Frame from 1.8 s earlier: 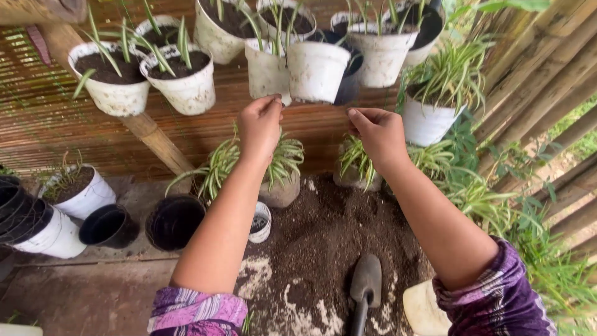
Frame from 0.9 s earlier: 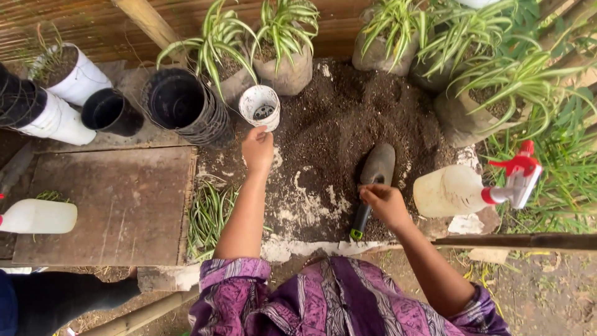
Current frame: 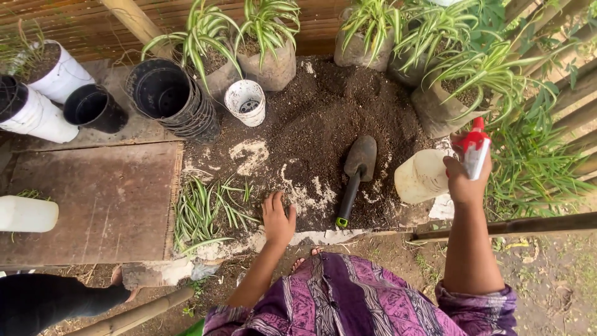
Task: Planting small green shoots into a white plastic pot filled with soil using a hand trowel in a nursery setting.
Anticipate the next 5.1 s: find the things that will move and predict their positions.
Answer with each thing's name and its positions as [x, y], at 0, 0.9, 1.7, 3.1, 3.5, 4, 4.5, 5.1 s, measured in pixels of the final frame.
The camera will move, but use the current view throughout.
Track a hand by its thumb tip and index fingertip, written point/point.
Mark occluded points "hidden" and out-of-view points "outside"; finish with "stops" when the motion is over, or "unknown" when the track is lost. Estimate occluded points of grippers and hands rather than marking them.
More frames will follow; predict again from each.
spray bottle with red trigger: [432, 174] [404, 170] [360, 175] [291, 167] [279, 177] [271, 181] [284, 181] [311, 183]
left hand: [292, 203]/[280, 190] [384, 193]/[358, 147] [360, 200]/[326, 158] [317, 187]/[270, 161] [311, 192]/[261, 166] [304, 197]/[254, 174] [312, 199]/[266, 167] [329, 202]/[290, 162]
right hand: [448, 159]/[461, 136] [426, 144]/[438, 129] [362, 170]/[371, 136] [310, 157]/[309, 136] [291, 175]/[283, 135] [288, 180]/[276, 155] [299, 176]/[302, 164] [323, 178]/[331, 159]

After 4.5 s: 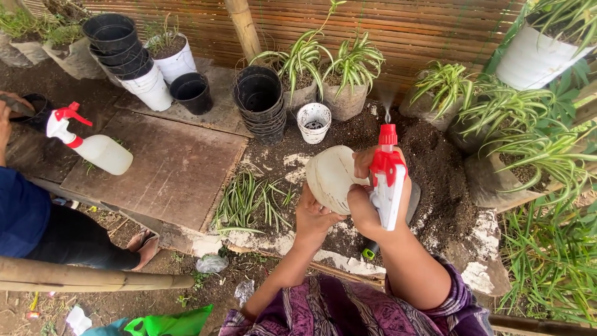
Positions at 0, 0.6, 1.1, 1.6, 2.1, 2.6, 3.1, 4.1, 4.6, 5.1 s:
spray bottle with red trigger: [343, 179] [365, 185] [379, 191] [388, 194] [401, 203] [403, 201] [370, 183] [336, 185] [393, 207] [460, 248]
left hand: [347, 217]/[313, 177] [363, 224]/[337, 178] [375, 232]/[349, 182] [375, 230]/[364, 184] [390, 238]/[376, 189] [389, 239]/[379, 191] [361, 221]/[347, 181] [347, 211]/[324, 175] [368, 237]/[354, 201] [325, 191]/[309, 173]
right hand: [354, 182]/[362, 170] [374, 190]/[389, 173] [392, 197]/[413, 165] [411, 211]/[412, 193] [424, 220]/[432, 198] [425, 217]/[446, 183] [388, 197]/[400, 155] [349, 201]/[347, 170] [409, 202]/[424, 173] [482, 239]/[498, 219]

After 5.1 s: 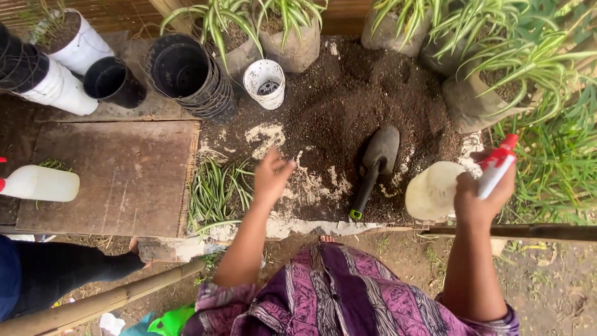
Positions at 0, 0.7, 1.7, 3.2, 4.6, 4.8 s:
spray bottle with red trigger: [445, 189] [454, 181] [451, 181] [457, 180] stops
hand trowel with black and green handle: [376, 166] [376, 166] [376, 166] [393, 135] [355, 106] [332, 95]
small white plastic pot: [265, 82] [266, 80] [259, 39] [294, 179] [286, 172] [286, 172]
left hand: [295, 162]/[274, 145] [265, 100]/[267, 104] [258, 74]/[261, 66] [313, 199]/[268, 175] [303, 189]/[271, 173] [305, 188]/[271, 172]
right hand: [467, 177]/[482, 153] [482, 177]/[506, 152] [477, 178]/[499, 153] [384, 172]/[397, 147] [372, 131]/[358, 112] [352, 124]/[338, 105]

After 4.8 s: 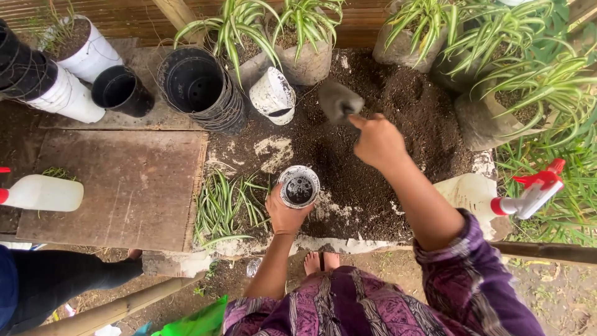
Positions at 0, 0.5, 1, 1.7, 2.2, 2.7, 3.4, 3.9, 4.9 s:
hand trowel with black and green handle: [347, 109] [344, 137] [335, 153] [417, 251] [375, 174] [393, 138] [413, 221] [403, 158] [388, 194]
right hand: [366, 139]/[351, 119] [365, 167]/[347, 145] [360, 182]/[342, 162] [435, 283]/[435, 273] [378, 186]/[385, 174] [406, 169]/[414, 140] [403, 251]/[413, 235] [397, 186]/[410, 169] [392, 210]/[396, 198]

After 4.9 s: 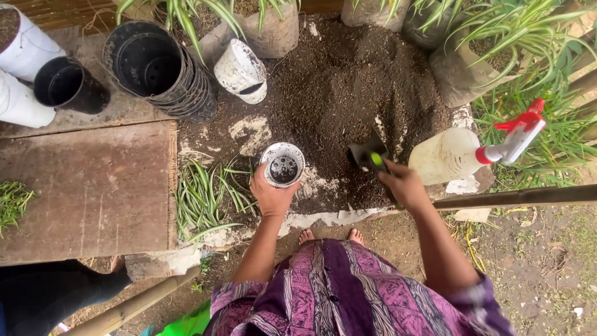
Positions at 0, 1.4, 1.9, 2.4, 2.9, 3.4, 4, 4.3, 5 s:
hand trowel with black and green handle: [374, 160] [365, 128] [374, 167] [381, 159] [387, 155] [387, 147] [352, 152] [341, 164] [404, 185]
small white plastic pot: [282, 165] [277, 164] [295, 158] [295, 158] [297, 158] [293, 148] stops
left hand: [300, 177]/[266, 163] [295, 176]/[259, 164] [315, 174]/[268, 153] [287, 172]/[275, 153] [314, 180]/[273, 152] [283, 160]/[270, 142] [272, 145]/[266, 134] [270, 143]/[264, 132] [309, 162]/[270, 136]
right hand: [379, 175]/[381, 163] [372, 162]/[373, 137] [388, 195]/[388, 169] [385, 177]/[392, 162] [403, 168]/[406, 158] [409, 166]/[408, 153] [371, 172]/[372, 153] [348, 198]/[348, 181] [429, 200]/[429, 193]

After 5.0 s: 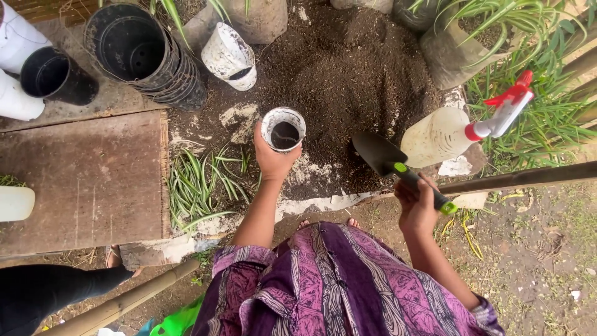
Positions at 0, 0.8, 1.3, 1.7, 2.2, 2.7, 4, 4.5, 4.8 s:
hand trowel with black and green handle: [396, 167] [364, 132] [381, 141] [382, 176] [376, 137] [342, 137] [384, 128] [348, 134] [360, 139]
left hand: [301, 147]/[260, 121] [304, 154]/[269, 132] stops
right hand: [421, 182]/[421, 175] [392, 149]/[394, 137] [395, 165]/[402, 153] [408, 192]/[404, 185] [397, 153]/[398, 145] [359, 163]/[366, 148] [401, 145]/[404, 137] [371, 153]/[376, 139] [382, 160]/[387, 146]

